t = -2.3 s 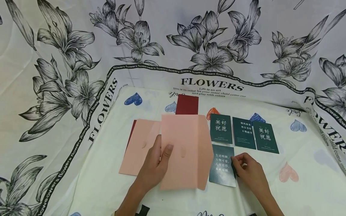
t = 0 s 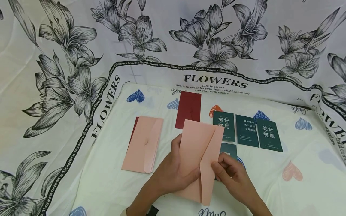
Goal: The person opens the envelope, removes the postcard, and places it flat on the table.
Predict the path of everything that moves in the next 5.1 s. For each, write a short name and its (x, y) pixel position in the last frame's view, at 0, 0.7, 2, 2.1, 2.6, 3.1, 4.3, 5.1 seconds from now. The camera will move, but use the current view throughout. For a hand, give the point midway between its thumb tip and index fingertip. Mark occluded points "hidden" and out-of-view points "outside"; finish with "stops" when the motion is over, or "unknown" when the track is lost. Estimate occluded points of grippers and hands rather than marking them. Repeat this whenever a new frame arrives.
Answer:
pink envelope: (199, 160) (198, 160) (150, 141) (148, 141) (143, 141) (141, 143) stops
left hand: (191, 151) (190, 150) (144, 130) (143, 130) (137, 130) (136, 132) (134, 141) (134, 141)
right hand: (212, 168) (210, 167) (211, 164) (210, 163) (210, 164) (209, 164) (205, 142) (193, 116)

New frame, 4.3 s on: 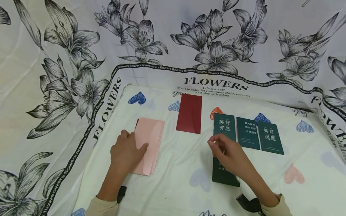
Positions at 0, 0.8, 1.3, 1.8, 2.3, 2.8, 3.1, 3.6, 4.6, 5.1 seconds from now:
dark red envelope: (189, 113) (189, 113) (189, 115) (190, 113) (191, 118) (195, 136) (197, 142) (196, 150) (196, 149) (195, 147)
left hand: (135, 142) (135, 143) (135, 141) (142, 135) (158, 138) (181, 141) (184, 144) (183, 141) (185, 143) (183, 142)
right hand: (206, 144) (194, 118) (194, 119) (195, 119) (198, 126) (202, 146) (204, 154) (203, 161) (207, 157) (223, 154)

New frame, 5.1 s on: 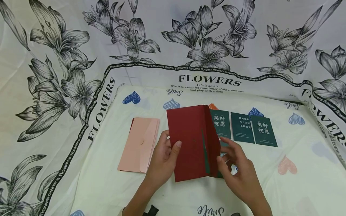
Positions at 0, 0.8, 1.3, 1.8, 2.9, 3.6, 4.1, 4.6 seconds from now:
dark green postcard with white text: (205, 152) (211, 157) (211, 157) (214, 154) (222, 152) (230, 149) (239, 149) (252, 152)
left hand: (177, 138) (182, 141) (183, 142) (177, 139) (175, 139) (174, 139) (171, 137) (170, 137)
right hand: (217, 149) (212, 155) (210, 155) (218, 153) (234, 150) (245, 148) (256, 149) (268, 151)

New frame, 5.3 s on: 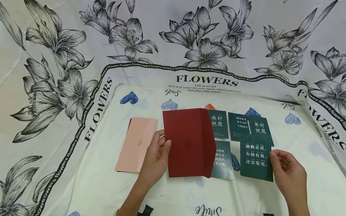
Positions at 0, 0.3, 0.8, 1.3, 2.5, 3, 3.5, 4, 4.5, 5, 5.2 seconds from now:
dark red envelope: (185, 143) (184, 143) (184, 143) (185, 143) (203, 157) (203, 157) (203, 158) (201, 158) (193, 158) (148, 141) (140, 140)
dark green postcard with white text: (256, 157) (252, 158) (248, 162) stops
left hand: (168, 137) (167, 137) (167, 137) (168, 137) (189, 147) (190, 148) (189, 149) (189, 147) (184, 145) (139, 129) (130, 128)
right hand: (270, 153) (265, 154) (259, 157) (259, 159) (215, 161) (211, 162) (211, 164) (206, 162) (199, 163) (211, 161) (211, 162)

